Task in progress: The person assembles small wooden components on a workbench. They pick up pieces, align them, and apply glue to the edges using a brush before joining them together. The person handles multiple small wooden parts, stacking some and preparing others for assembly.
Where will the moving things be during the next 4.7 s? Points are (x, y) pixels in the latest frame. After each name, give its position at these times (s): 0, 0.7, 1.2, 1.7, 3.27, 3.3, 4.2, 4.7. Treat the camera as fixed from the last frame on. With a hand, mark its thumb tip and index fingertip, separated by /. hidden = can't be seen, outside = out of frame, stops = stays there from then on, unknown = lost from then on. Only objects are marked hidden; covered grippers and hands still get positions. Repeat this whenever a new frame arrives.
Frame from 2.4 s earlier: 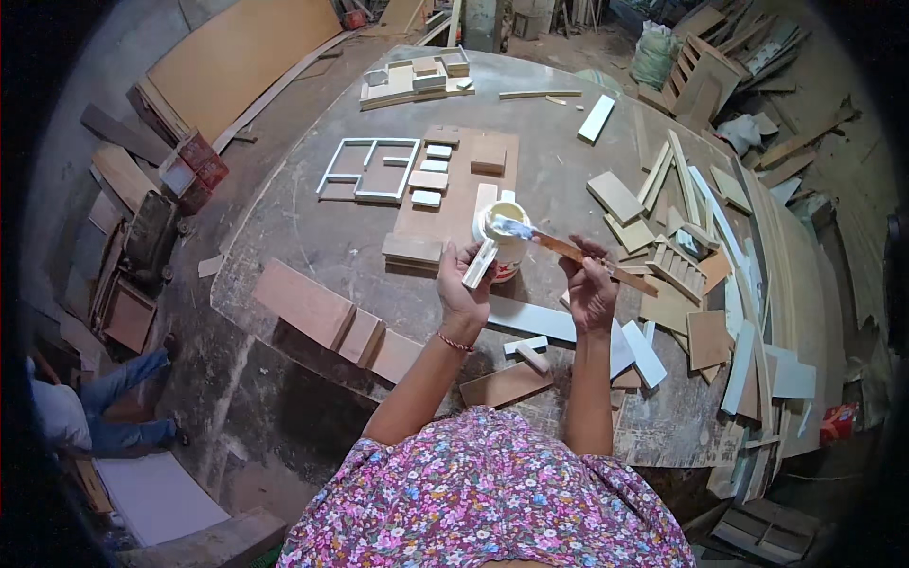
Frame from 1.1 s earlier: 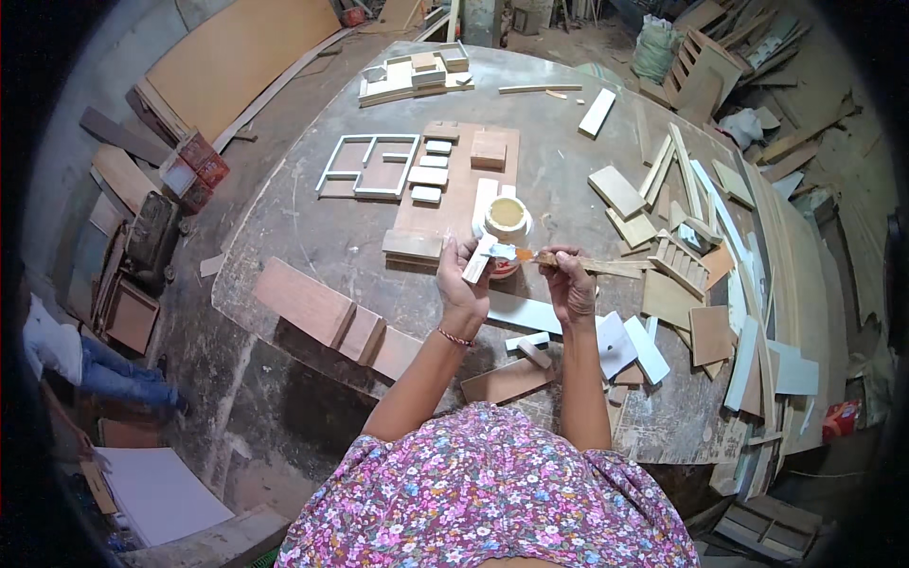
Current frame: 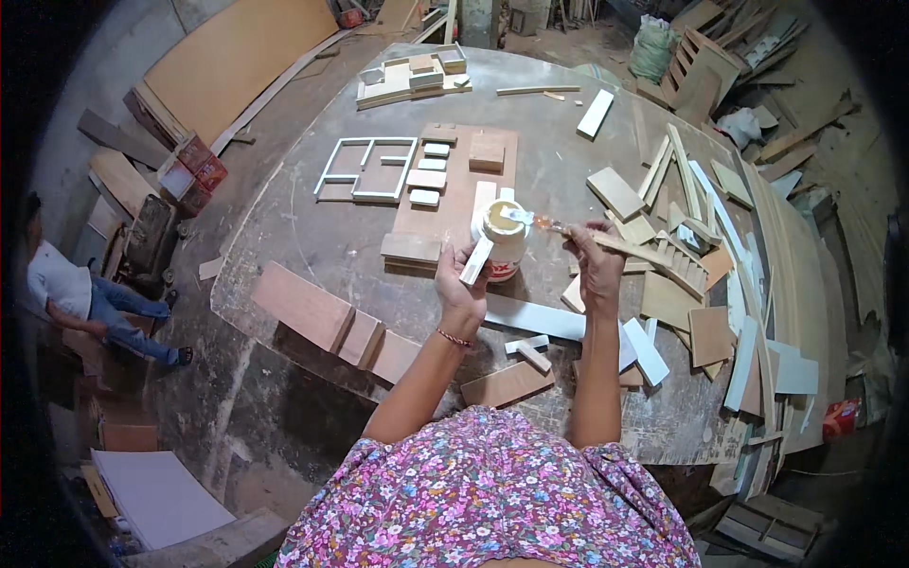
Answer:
long flat wooden glue brush: (585, 236) (528, 199) (509, 193) (501, 206) (507, 208) stops
right hand: (574, 230)/(584, 223) (514, 204)/(519, 192) (502, 212)/(505, 198) (490, 214)/(500, 211) (498, 216)/(506, 211) stops

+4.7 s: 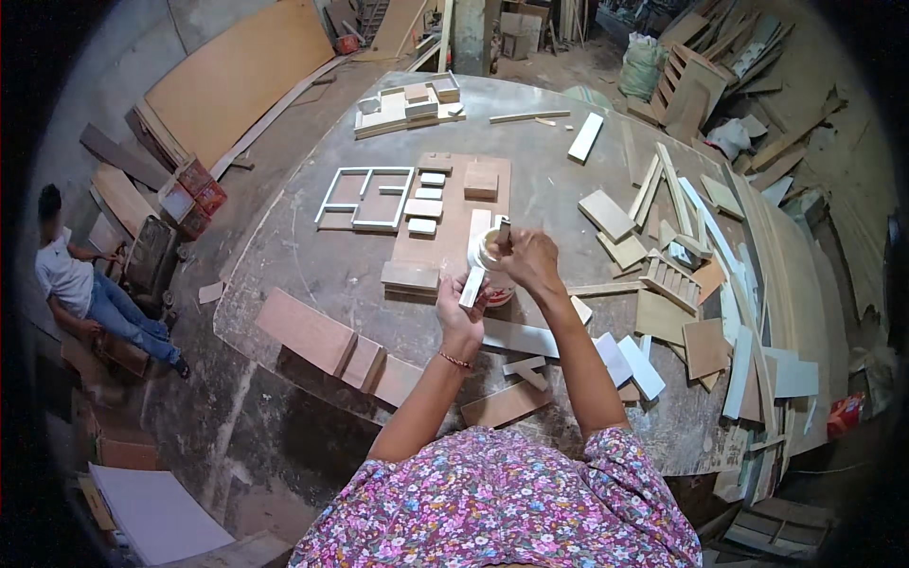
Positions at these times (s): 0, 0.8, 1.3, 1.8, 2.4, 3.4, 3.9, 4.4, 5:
long flat wooden glue brush: (503, 239) (571, 249) (575, 255) (568, 249) (566, 253) (551, 255) (558, 269) (551, 275) (560, 273)
left hand: (440, 276)/(471, 271) (437, 271)/(464, 263) (439, 270)/(463, 263) (441, 271)/(467, 264) (440, 275)/(468, 268) (437, 269)/(464, 260) stops
right hand: (495, 244)/(505, 240) (618, 243)/(604, 247) (604, 245)/(593, 252) (587, 233)/(583, 240) (589, 236)/(584, 247) (587, 252)/(577, 252) (576, 256)/(573, 246) (561, 264)/(564, 256) (568, 265)/(573, 259)

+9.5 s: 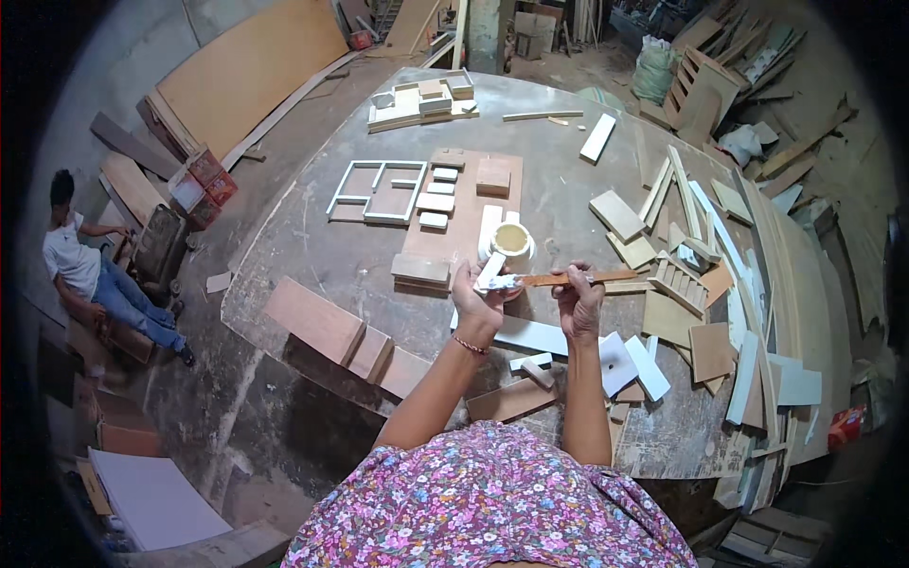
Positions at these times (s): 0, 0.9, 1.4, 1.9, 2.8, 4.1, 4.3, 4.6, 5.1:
small pale wooden block: (490, 273) (490, 278) (491, 280) (498, 291) stops
long flat wooden glue brush: (558, 280) (567, 276) (578, 270) (572, 278) (577, 277) (565, 272) (570, 271) (583, 272) (580, 271)
left hand: (460, 262)/(492, 255) (460, 265)/(492, 256) (461, 266)/(496, 262) (488, 264)/(524, 274) (474, 263)/(511, 276) (475, 263)/(511, 275) (478, 261)/(516, 276) (475, 264)/(509, 277) (476, 265)/(510, 281)
right hand: (575, 268)/(577, 262) (579, 264)/(583, 259) (590, 263)/(595, 258) (590, 268)/(592, 264) (596, 268)/(600, 265) (590, 255)/(577, 265) (585, 254)/(581, 260) (597, 255)/(594, 261) (592, 256)/(588, 266)

